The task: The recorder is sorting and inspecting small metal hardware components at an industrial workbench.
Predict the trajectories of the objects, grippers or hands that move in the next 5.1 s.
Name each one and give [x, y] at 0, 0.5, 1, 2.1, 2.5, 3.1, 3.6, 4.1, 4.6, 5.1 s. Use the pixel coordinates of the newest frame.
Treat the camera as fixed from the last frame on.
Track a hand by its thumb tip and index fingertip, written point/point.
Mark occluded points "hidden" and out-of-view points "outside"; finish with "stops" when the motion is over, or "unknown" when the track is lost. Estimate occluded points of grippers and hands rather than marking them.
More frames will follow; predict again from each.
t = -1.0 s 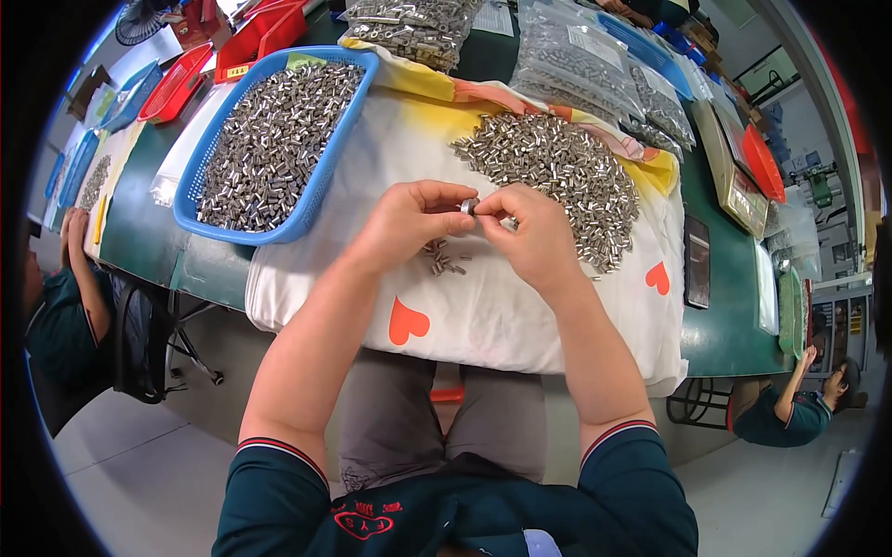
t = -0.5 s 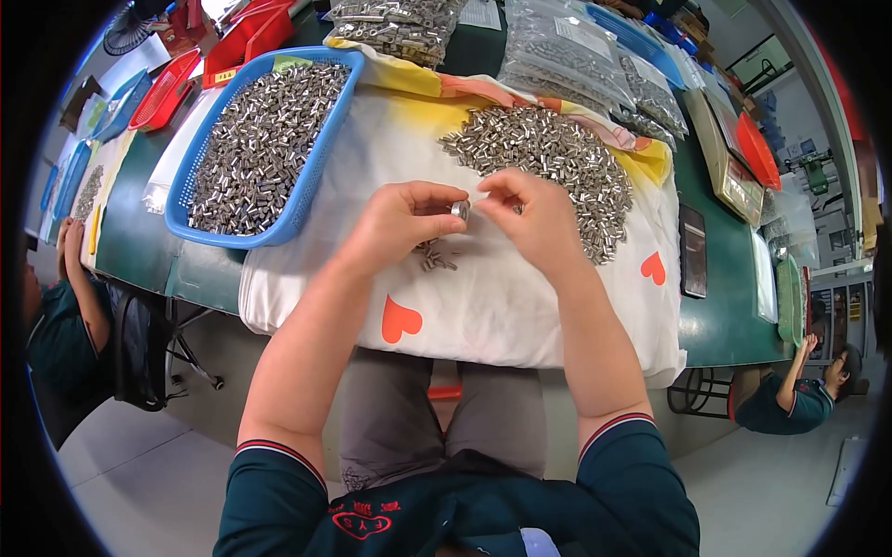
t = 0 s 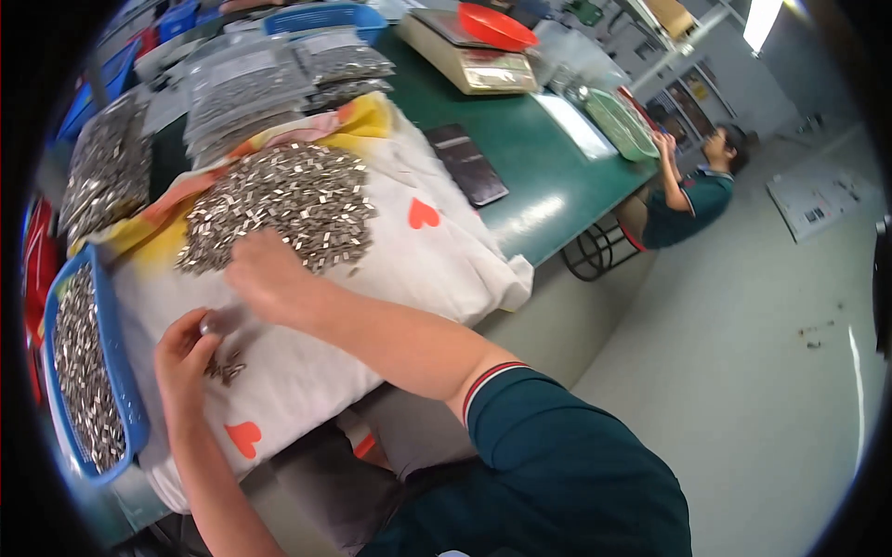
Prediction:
small silver ring gauge: [209, 326] [219, 331] [199, 314] [226, 313] [234, 312] [225, 300] [226, 295] [219, 304] [237, 310] [223, 302]
handful of small metal pins: [249, 280] [236, 287] [223, 295] [263, 261] [277, 250] [270, 266] [258, 284] [253, 294] [269, 262] [260, 279]
left hand: [209, 338]/[204, 310] [217, 343]/[210, 312] [199, 318]/[197, 293] [228, 324]/[225, 297] [236, 325]/[235, 297] [225, 312]/[222, 282] [228, 311]/[224, 284] [220, 316]/[218, 292] [237, 323]/[236, 300] [222, 313]/[220, 289]
right hand: [249, 285]/[249, 287] [248, 284]/[249, 279] [215, 310]/[217, 301] [233, 314]/[230, 305] [266, 256]/[269, 251] [245, 278]/[243, 275] [237, 299]/[234, 291] [235, 304]/[231, 299] [255, 272]/[250, 262] [235, 292]/[230, 288]

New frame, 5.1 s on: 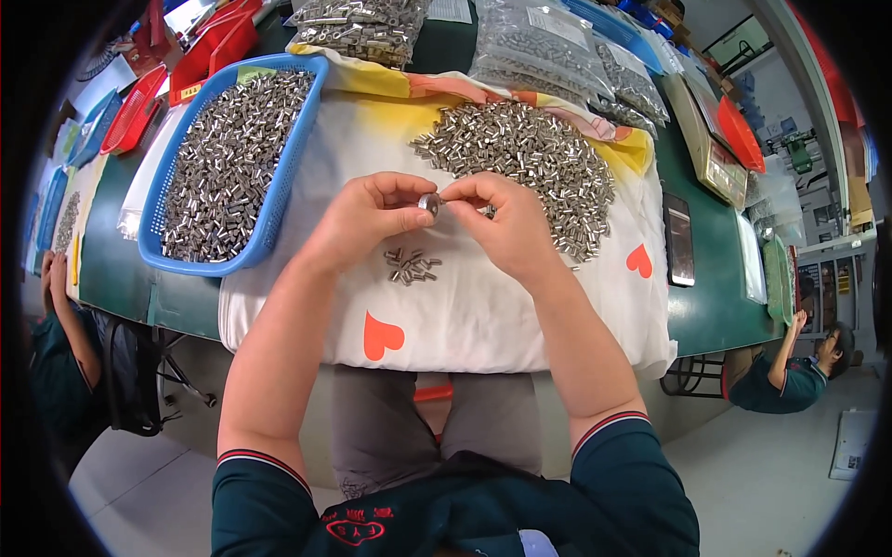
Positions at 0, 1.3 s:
left hand: [426, 214]/[431, 191] [433, 230]/[441, 210]
right hand: [456, 206]/[451, 199] [479, 202]/[487, 200]

